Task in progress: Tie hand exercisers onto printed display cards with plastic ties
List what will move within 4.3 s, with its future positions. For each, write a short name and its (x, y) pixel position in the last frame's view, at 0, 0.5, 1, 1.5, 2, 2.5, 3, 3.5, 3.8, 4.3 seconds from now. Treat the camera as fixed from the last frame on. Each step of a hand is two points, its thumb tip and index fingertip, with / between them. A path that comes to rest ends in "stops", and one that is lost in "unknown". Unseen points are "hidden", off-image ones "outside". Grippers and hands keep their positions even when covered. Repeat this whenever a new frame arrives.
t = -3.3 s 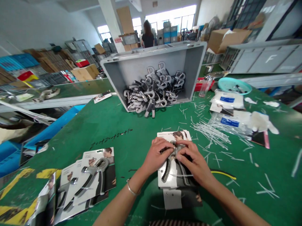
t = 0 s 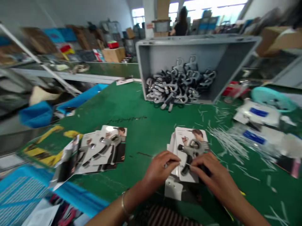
grey hand exerciser: (192, 154) (194, 157) (194, 157) (194, 154) (187, 153) (181, 151) (185, 152) (181, 150) (181, 151) (173, 129)
printed display card: (192, 155) (194, 158) (193, 159) (194, 158) (192, 154) (181, 155) (185, 154) (181, 153) (181, 154) (175, 130)
yellow and black cutting pliers: (238, 193) (238, 193) (238, 193) (238, 193) (238, 193) (223, 188) (215, 168) (201, 157) (199, 157) (191, 169)
left hand: (181, 163)/(183, 164) (186, 166)/(188, 166) (189, 167)/(189, 167) (191, 169)/(190, 173) (178, 165)/(181, 160) (174, 155)/(171, 149) (179, 153)/(178, 148) (175, 151)/(175, 146) (176, 151)/(175, 147) (170, 137)/(169, 135)
right hand: (195, 168)/(196, 170) (198, 168)/(199, 172) (197, 168)/(197, 173) (193, 168)/(193, 171) (197, 171)/(195, 174) (225, 198)/(224, 182) (224, 177)/(215, 159) (216, 166)/(198, 145) (211, 164)/(203, 156) (197, 181)/(190, 163)

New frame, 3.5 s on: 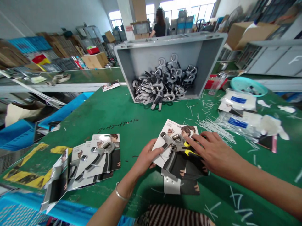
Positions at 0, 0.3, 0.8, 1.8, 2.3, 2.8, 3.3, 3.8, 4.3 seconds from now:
grey hand exerciser: (172, 146) (172, 147) (162, 127) (159, 125) (106, 154) (117, 153) stops
printed display card: (173, 149) (173, 150) (164, 128) (160, 125) (108, 154) (118, 155) stops
yellow and black cutting pliers: (190, 149) (189, 149) (182, 162) (179, 158) (196, 163) (215, 170) stops
printed display card: (194, 163) (194, 163) (194, 163) (194, 163) (194, 163) (182, 157) (183, 150) (182, 150) (163, 149)
white plastic tie: hidden hidden hidden hidden hidden hidden hidden (208, 125) (200, 120)
left hand: (164, 148)/(165, 143) (164, 148)/(165, 144) (157, 136)/(157, 133) (153, 139)/(152, 134) (102, 160)/(92, 151) (178, 150)/(168, 136) (170, 142)/(167, 134) (171, 143)/(168, 135) (154, 144)/(153, 137)
right hand: (202, 155)/(185, 138) (199, 153)/(191, 148) (187, 172)/(179, 156) (175, 161)/(173, 157) unknown

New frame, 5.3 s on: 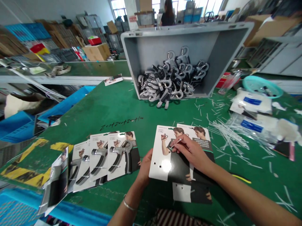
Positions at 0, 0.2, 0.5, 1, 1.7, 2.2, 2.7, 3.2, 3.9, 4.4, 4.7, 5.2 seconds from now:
printed display card: (171, 154) (171, 154) (173, 154) (175, 154) (177, 153) (178, 156) (181, 151) (177, 145) (177, 161) stops
white plastic tie: (176, 144) (176, 144) (176, 147) (177, 147) (180, 148) (181, 149) hidden hidden hidden hidden hidden hidden
white plastic tie: hidden hidden hidden hidden hidden hidden hidden (217, 127) (181, 131) (175, 137) (172, 140) (172, 139)
left hand: (160, 153)/(160, 147) (163, 154)/(163, 150) (161, 172)/(164, 165) (167, 156)/(170, 155) (170, 152)/(168, 148) (171, 154)/(164, 143) (178, 153)/(175, 144) (164, 148)/(163, 141) (163, 145)/(166, 142) (164, 150)/(163, 147) (160, 163)/(163, 162) (166, 152)/(168, 146)
right hand: (177, 143)/(175, 144) (177, 144)/(175, 145) (177, 148)/(175, 150) (179, 148)/(178, 149) (184, 148)/(179, 150) (182, 151)/(179, 153) (218, 134)/(217, 134) (219, 130)/(217, 130) (175, 134)/(175, 135) (172, 140)/(171, 141) stops

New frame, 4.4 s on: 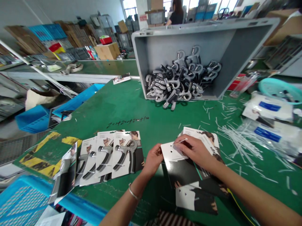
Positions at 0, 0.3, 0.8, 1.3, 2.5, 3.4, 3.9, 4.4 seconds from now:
printed display card: (180, 164) (180, 165) (180, 165) (181, 165) (181, 165) (192, 165) (197, 165) (197, 165)
grey hand exerciser: hidden hidden hidden hidden hidden (179, 100) (198, 125) (198, 125)
white plastic tie: (181, 141) (180, 143) (183, 147) (179, 151) (186, 146) (193, 171) (197, 187) (197, 187)
left hand: (169, 153)/(168, 150) (164, 167)/(167, 166) (171, 155)/(173, 149) (170, 154)/(171, 147) (172, 146)/(173, 141) unknown
right hand: (178, 144)/(176, 145) (178, 145)/(176, 146) (178, 145)/(175, 145) (178, 149)/(174, 149) (186, 146)/(183, 146) (174, 104)/(175, 105) (221, 129)/(215, 124) (218, 136)/(214, 135)

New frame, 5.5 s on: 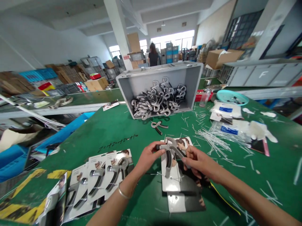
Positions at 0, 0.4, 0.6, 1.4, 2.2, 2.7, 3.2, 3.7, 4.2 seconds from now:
grey hand exerciser: (172, 151) (177, 164) (176, 164) (177, 164) (176, 164) (175, 154) (173, 163) (172, 161) (175, 161)
white plastic tie: (168, 176) (168, 176) (168, 176) (168, 176) (168, 176) (168, 176) (168, 174) (169, 172) (173, 171)
left hand: (165, 151)/(165, 145) (168, 162)/(170, 155) (169, 152)/(173, 148) (177, 156)/(179, 156) (177, 160)/(179, 161) (181, 172)/(184, 174) (172, 182)/(169, 174) (167, 176)/(169, 176) (173, 177)/(175, 176)
right hand: (181, 158)/(189, 159) (189, 172)/(191, 172) (186, 176)/(180, 172) (179, 161)/(177, 165) (178, 159)/(178, 166) (180, 159)/(179, 156) (178, 180)/(178, 180) (176, 176)/(173, 177) (181, 176)/(182, 178)

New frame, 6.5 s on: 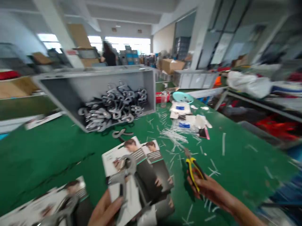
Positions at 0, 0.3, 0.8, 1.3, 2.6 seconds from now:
yellow and black cutting pliers: (193, 168) (170, 159) (147, 168) (146, 171) (128, 196)
printed display card: (130, 179) (135, 172) (133, 172) (132, 174) (106, 167)
grey hand exerciser: (126, 179) (132, 169) (131, 170) (130, 171) (102, 168)
left hand: (129, 187)/(131, 176) (129, 179)/(129, 171) (128, 180)/(128, 172) (126, 181)/(127, 173) (103, 181)/(99, 172)
right hand: (193, 178)/(186, 173) (174, 174)/(167, 169) (159, 169)/(151, 156) (158, 173)/(154, 170) (137, 199)/(134, 188)

